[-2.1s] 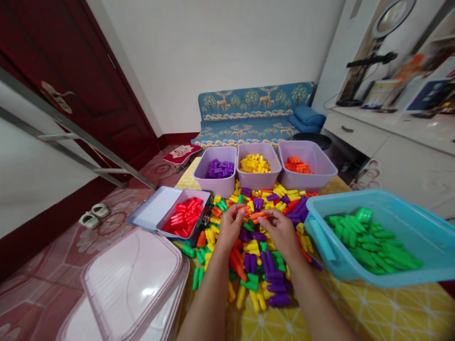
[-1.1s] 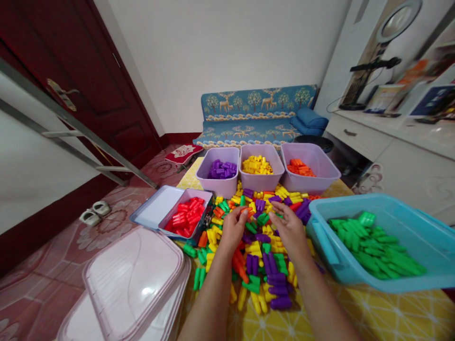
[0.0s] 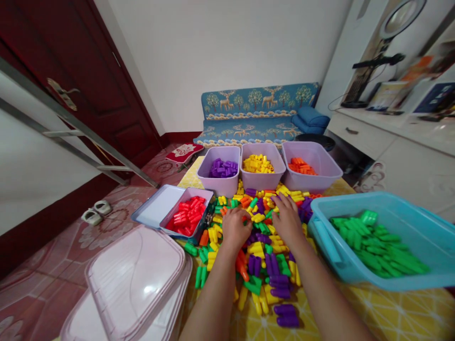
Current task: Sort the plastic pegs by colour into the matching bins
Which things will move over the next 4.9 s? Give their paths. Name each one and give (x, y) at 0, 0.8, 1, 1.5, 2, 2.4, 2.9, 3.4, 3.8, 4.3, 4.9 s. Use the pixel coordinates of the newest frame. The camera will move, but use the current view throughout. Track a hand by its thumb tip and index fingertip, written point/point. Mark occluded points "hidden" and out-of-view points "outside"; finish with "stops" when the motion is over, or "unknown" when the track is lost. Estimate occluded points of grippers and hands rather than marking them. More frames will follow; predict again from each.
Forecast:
purple peg: hidden (245, 205) (244, 208) (240, 207) (222, 171) hidden hidden hidden hidden hidden hidden
purple peg: hidden (263, 217) (263, 217) (264, 217) (265, 218) (261, 216) (259, 215) (261, 215) (248, 207) hidden hidden
left hand: (248, 223)/(251, 220) (247, 222)/(257, 203) (246, 219)/(255, 208) (244, 209)/(242, 206) (231, 172)/(219, 163) (257, 225)/(264, 208) (256, 215)/(258, 214) (248, 209)/(252, 209) stops
right hand: (276, 211)/(273, 197) (262, 219)/(260, 212) (263, 220)/(261, 212) (263, 220)/(261, 212) (263, 220)/(261, 213) (266, 222)/(262, 207) (259, 220)/(259, 210) (262, 219)/(263, 210) (250, 204)/(247, 198) (253, 199)/(249, 186) (280, 192)/(284, 186)

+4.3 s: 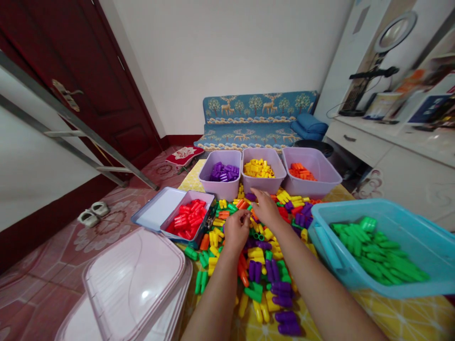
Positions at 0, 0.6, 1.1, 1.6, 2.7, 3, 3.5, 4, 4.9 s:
bunch of purple pegs: hidden hidden hidden hidden (263, 221) (265, 223) (263, 212) hidden hidden
left hand: (249, 216)/(252, 214) (248, 216)/(251, 215) (247, 214)/(251, 214) (247, 215)/(250, 213) (253, 219)/(257, 214) (253, 214)/(255, 216) (248, 213)/(252, 212) (245, 215)/(250, 212) (262, 220)/(260, 211)
right hand: (254, 203)/(250, 190) (281, 196)/(285, 191) (275, 204)/(270, 207) (275, 202)/(292, 198) (267, 212)/(261, 210) (262, 226)/(259, 216) (265, 214)/(263, 209) (262, 190)/(260, 182) (268, 213)/(263, 216)

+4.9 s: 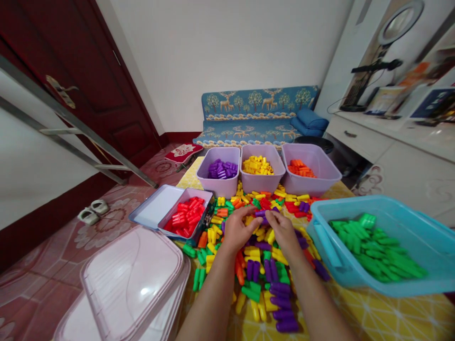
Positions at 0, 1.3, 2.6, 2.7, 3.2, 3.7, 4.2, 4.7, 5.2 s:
purple peg: (260, 215) (247, 205) hidden hidden hidden hidden hidden hidden hidden
green peg: hidden hidden (257, 207) (251, 204) (261, 216) (351, 204) hidden hidden hidden
left hand: (260, 218)/(257, 209) (246, 209)/(246, 207) (255, 211)/(266, 206) (256, 208)/(260, 200) (249, 207)/(255, 213) (239, 203)/(251, 209) (248, 215)/(254, 210) (258, 215)/(262, 202) (244, 211)/(250, 202)
right hand: (266, 210)/(261, 214) (269, 211)/(265, 211) (273, 211)/(266, 211) (270, 212)/(265, 210) (261, 216)/(260, 213) (356, 207)/(337, 201) (254, 224)/(253, 220) (259, 225)/(257, 209) (259, 230)/(256, 224)

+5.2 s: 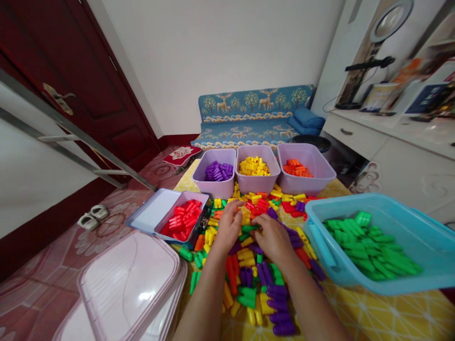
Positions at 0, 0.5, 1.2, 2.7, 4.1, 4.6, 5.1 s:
green peg: (249, 228) (250, 227) (339, 206) hidden hidden hidden hidden
bunch of green pegs: hidden hidden hidden hidden (242, 218) (246, 217) (292, 197)
left hand: (239, 213)/(245, 204) (230, 210)/(224, 202) (243, 214)/(243, 218) (236, 217)/(231, 208) (245, 225)/(248, 207) (251, 213)/(252, 201) (252, 225)/(251, 211)
right hand: (254, 231)/(252, 226) (253, 231)/(252, 229) (347, 205)/(326, 202) (302, 202)/(286, 204) (256, 221)/(253, 213) (254, 222)/(249, 210) (295, 202)/(298, 198)

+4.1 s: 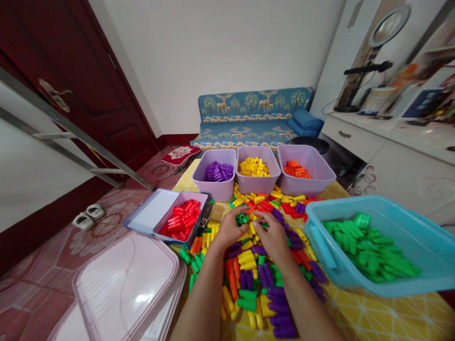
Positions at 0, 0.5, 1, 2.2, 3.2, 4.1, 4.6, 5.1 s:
bunch of green pegs: (242, 219) (247, 218) (293, 198) hidden hidden hidden hidden hidden
green peg: hidden hidden hidden hidden (241, 220) (260, 213) (274, 202) hidden
green peg: hidden hidden hidden hidden (232, 216) (240, 207) (243, 203) (240, 201)
left hand: (245, 226)/(249, 208) (252, 214)/(253, 202) (253, 226)/(251, 212) (241, 231)/(247, 228) (232, 220)/(232, 215) (240, 207)/(240, 201) (230, 197)/(242, 198) (237, 204)/(239, 202)
right hand: (256, 223)/(253, 214) (255, 224)/(249, 211) (296, 204)/(300, 200) (265, 231)/(261, 221) (245, 245)/(236, 230) (261, 214)/(262, 206) (274, 209)/(281, 197) (323, 205)/(320, 200)

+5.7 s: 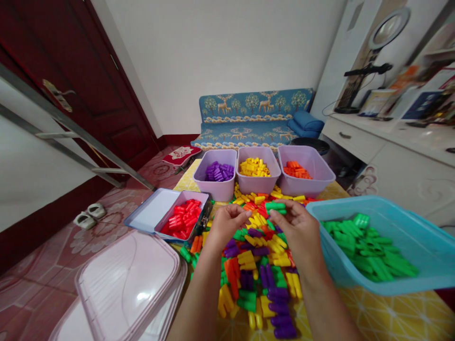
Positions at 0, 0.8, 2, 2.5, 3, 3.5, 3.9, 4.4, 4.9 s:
yellow peg: hidden hidden (238, 216) (250, 221) (253, 171) hidden hidden hidden hidden
orange peg: hidden hidden hidden hidden hidden (245, 213) (247, 215) (256, 221) (261, 234)
left hand: (253, 213)/(248, 220) (287, 274)/(293, 249) (240, 202)/(246, 207) (246, 205)/(251, 208) (239, 215)/(241, 206) (243, 223)/(245, 216) (245, 224)/(249, 221) (253, 225)/(252, 217) (241, 209)/(243, 215)
right hand: (270, 212)/(275, 203) (337, 204)/(321, 199) (253, 235)/(251, 231) (252, 223)/(254, 221) (266, 198)/(271, 182) (251, 215)/(243, 207) (252, 220)/(246, 212) (256, 224)/(254, 221) (266, 238)/(261, 235)

